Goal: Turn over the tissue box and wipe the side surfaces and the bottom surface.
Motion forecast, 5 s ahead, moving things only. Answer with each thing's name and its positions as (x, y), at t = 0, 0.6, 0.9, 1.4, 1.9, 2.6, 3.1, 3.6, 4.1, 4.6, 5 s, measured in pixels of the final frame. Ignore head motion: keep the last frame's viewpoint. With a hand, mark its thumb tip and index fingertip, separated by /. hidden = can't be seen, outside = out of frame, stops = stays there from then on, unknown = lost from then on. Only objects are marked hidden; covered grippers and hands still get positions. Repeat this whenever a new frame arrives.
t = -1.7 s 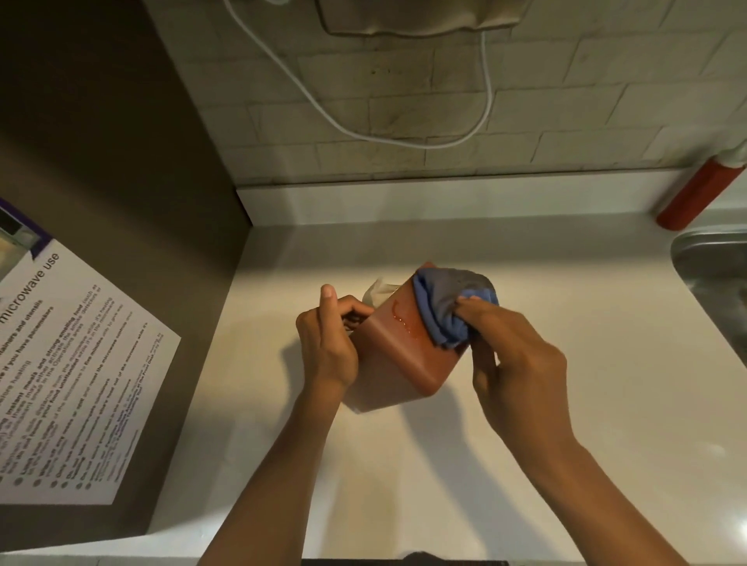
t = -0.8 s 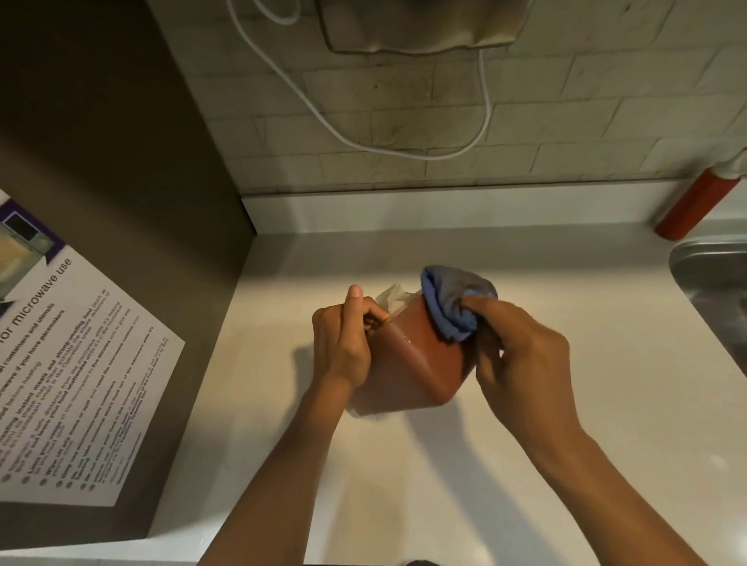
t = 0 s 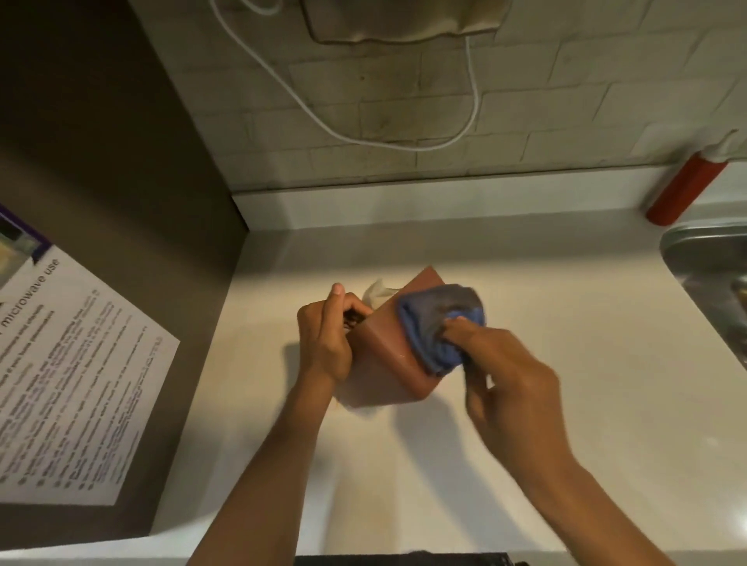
blue cleaning cloth: (440, 324) (451, 311) (436, 346) (428, 330) (447, 328) (431, 299) (411, 303) (397, 316) (428, 269) (443, 266) (427, 275)
left hand: (334, 284)/(375, 316) (342, 279)/(370, 319) (337, 275)/(363, 318) (350, 275)/(381, 314) (350, 280)/(375, 313) (367, 282)/(378, 311) (357, 288)/(375, 310) (354, 291)/(367, 314) (355, 297)/(368, 320) (356, 295)/(380, 318) (358, 292)/(373, 314)
right hand: (479, 359)/(449, 329) (485, 347)/(460, 316) (485, 382)/(450, 352) (466, 367)/(440, 335) (490, 362)/(462, 333) (459, 334)/(436, 302) (442, 336)/(417, 307) (435, 351)/(405, 327) (452, 305)/(430, 281) (469, 303)/(444, 276) (447, 307)/(423, 285)

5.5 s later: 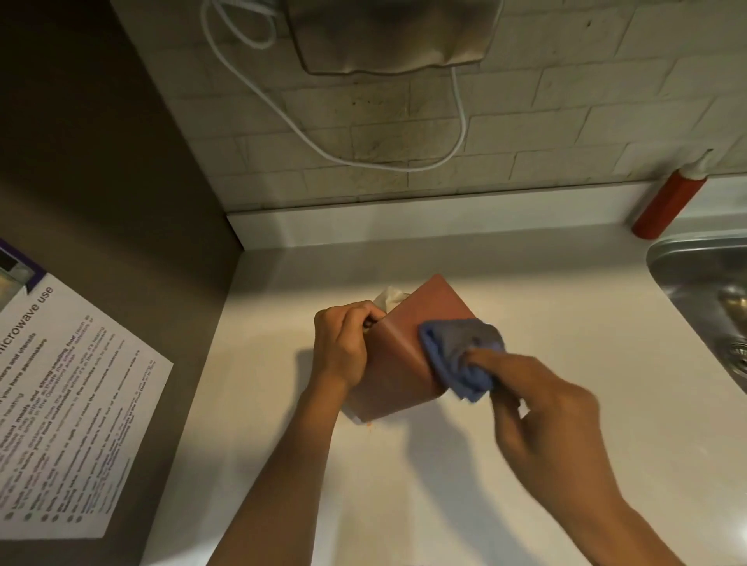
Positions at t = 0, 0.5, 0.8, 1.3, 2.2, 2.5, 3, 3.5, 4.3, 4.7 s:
reddish-brown tissue box with wooden lid: (406, 348) (405, 348) (403, 351) (410, 356) (358, 357) (361, 375) (364, 377) (366, 377) (370, 379) (370, 381)
blue cleaning cloth: (461, 354) (426, 344) (516, 340) (510, 346) (446, 338) (450, 315) (434, 325) (420, 315) stops
left hand: (361, 312)/(381, 331) (355, 306)/(375, 326) (362, 283)/(383, 331) (394, 362)/(389, 305) (264, 336)/(314, 325) (262, 344)/(319, 344) (270, 328)/(324, 339) (288, 323)/(333, 348) (301, 322)/(330, 362) (307, 318)/(334, 359)
right hand: (503, 394)/(472, 358) (466, 373)/(444, 342) (517, 356)/(514, 326) (514, 361)/(511, 332) (460, 341)/(450, 320) (462, 320)/(450, 311) (461, 346)/(441, 337) (451, 341)/(431, 334) (454, 335)/(428, 324) (454, 331)/(424, 320)

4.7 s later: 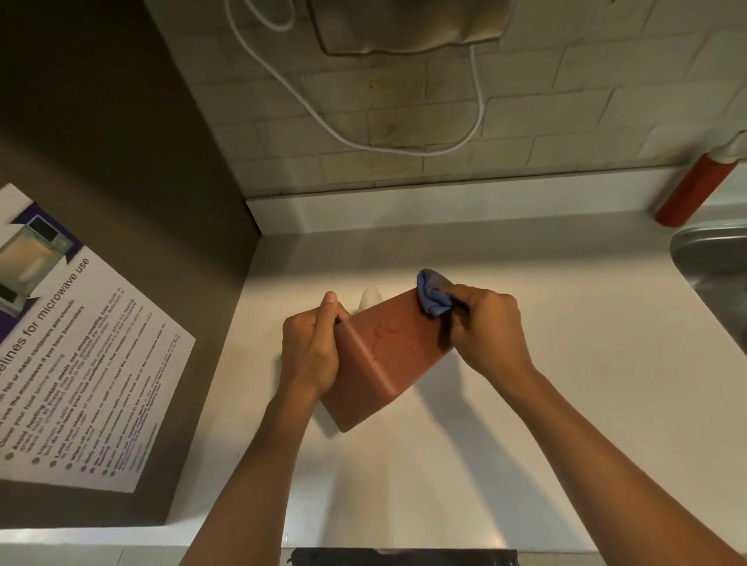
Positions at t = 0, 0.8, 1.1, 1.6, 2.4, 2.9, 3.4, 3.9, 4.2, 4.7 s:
blue cleaning cloth: (435, 293) (412, 300) (392, 324) (400, 305) (412, 333) (429, 335) (399, 346) (384, 343) (441, 344) (404, 321)
left hand: (323, 294)/(348, 335) (324, 292)/(349, 330) (319, 291)/(337, 330) (324, 280)/(343, 321) (322, 284)/(344, 323) (317, 292)/(341, 328) (316, 292)/(334, 330) (322, 288)/(340, 325) (319, 282)/(338, 319) (322, 287)/(342, 327)
right hand: (466, 310)/(437, 299) (446, 319)/(414, 307) (426, 342)/(394, 333) (433, 321)/(399, 310) (451, 355)/(415, 336) (466, 361)/(432, 348) (444, 375)/(404, 360) (418, 380)/(384, 356) (479, 372)/(442, 352) (443, 347)/(411, 326)

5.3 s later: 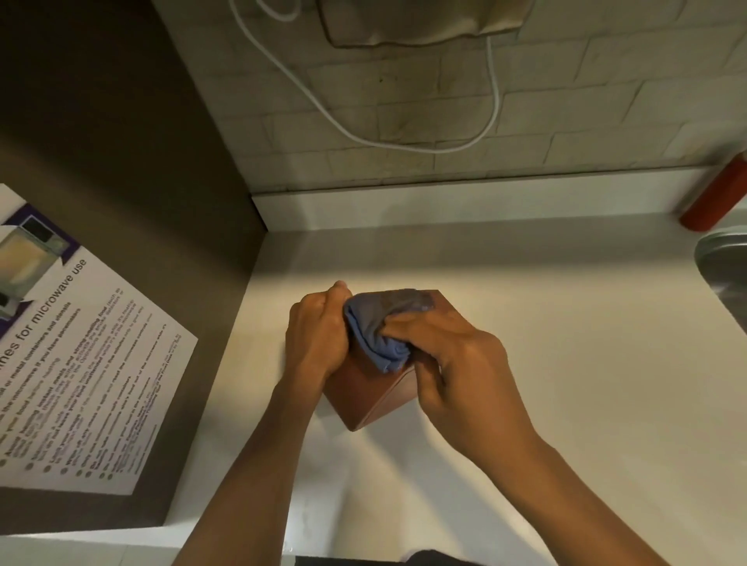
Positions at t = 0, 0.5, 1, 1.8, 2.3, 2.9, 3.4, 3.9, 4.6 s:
reddish-brown tissue box with wooden lid: (383, 356) (394, 362) (390, 365) (401, 364) (453, 315) (456, 325) (415, 320) (464, 338) (452, 333)
blue cleaning cloth: (384, 326) (459, 302) (478, 322) (502, 356) (531, 342) (534, 336) (535, 316) (555, 292) (500, 281)
left hand: (335, 283)/(346, 310) (336, 294)/(353, 335) (325, 303)/(355, 334) (379, 329)/(382, 338) (414, 366)/(420, 303) (416, 356)/(424, 306) (376, 304)/(387, 291) (394, 297)/(431, 296) (393, 278)/(426, 304)
right hand: (419, 351)/(384, 326) (486, 322)/(457, 314) (490, 331)/(473, 320) (510, 368)/(504, 343) (532, 360)/(531, 330) (524, 349)/(520, 318) (541, 334)/(538, 314) (566, 304)/(566, 272) (502, 320)/(484, 293)

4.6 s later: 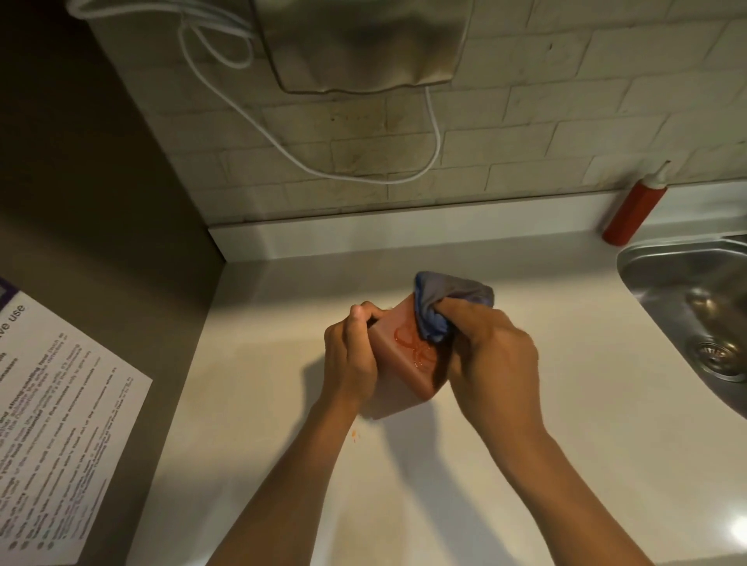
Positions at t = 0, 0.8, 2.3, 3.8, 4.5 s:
reddish-brown tissue box with wooden lid: (411, 354) (413, 357) (415, 349) (432, 352) (415, 343)
blue cleaning cloth: (449, 302) (445, 291) (424, 335) (466, 273) (499, 292)
left hand: (353, 304)/(385, 327) (360, 301)/(396, 328) (352, 299)/(366, 336) (373, 308)/(393, 333) (358, 296)/(382, 323)
right hand: (454, 338)/(436, 314) (461, 318)/(439, 291) (449, 381)/(410, 347) (496, 290)/(474, 252) (515, 304)/(513, 267)

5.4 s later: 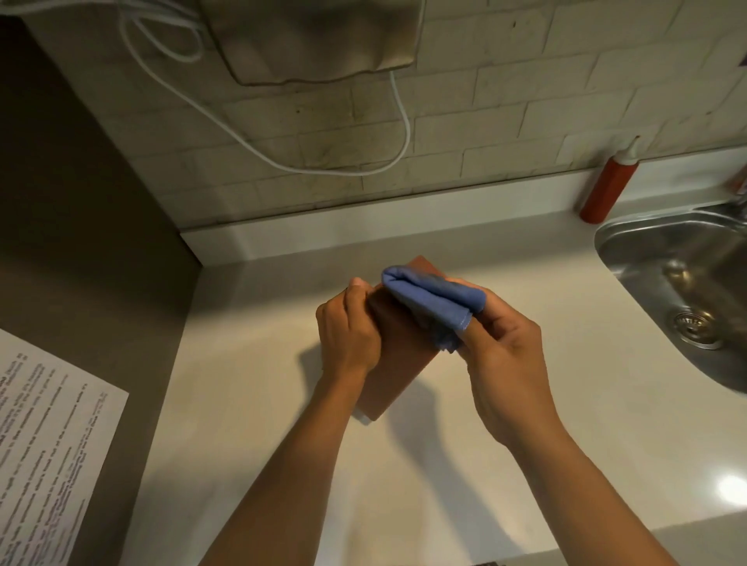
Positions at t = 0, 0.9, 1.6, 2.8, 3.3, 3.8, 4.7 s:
reddish-brown tissue box with wooden lid: (399, 341) (410, 344) (403, 341) (402, 344) (361, 339) (302, 332) (314, 400)
blue cleaning cloth: (433, 303) (429, 286) (468, 289) (454, 286) (463, 292) (429, 326) (463, 361)
left hand: (350, 281)/(372, 309) (358, 286)/(367, 322) (340, 306)/(355, 332) (341, 304)/(358, 324) unknown
right hand: (442, 311)/(428, 283) (461, 303)/(436, 275) (505, 322)/(466, 302) (488, 316)/(465, 290) (491, 296)/(476, 267) (449, 336)/(437, 311) (481, 371)/(471, 348)

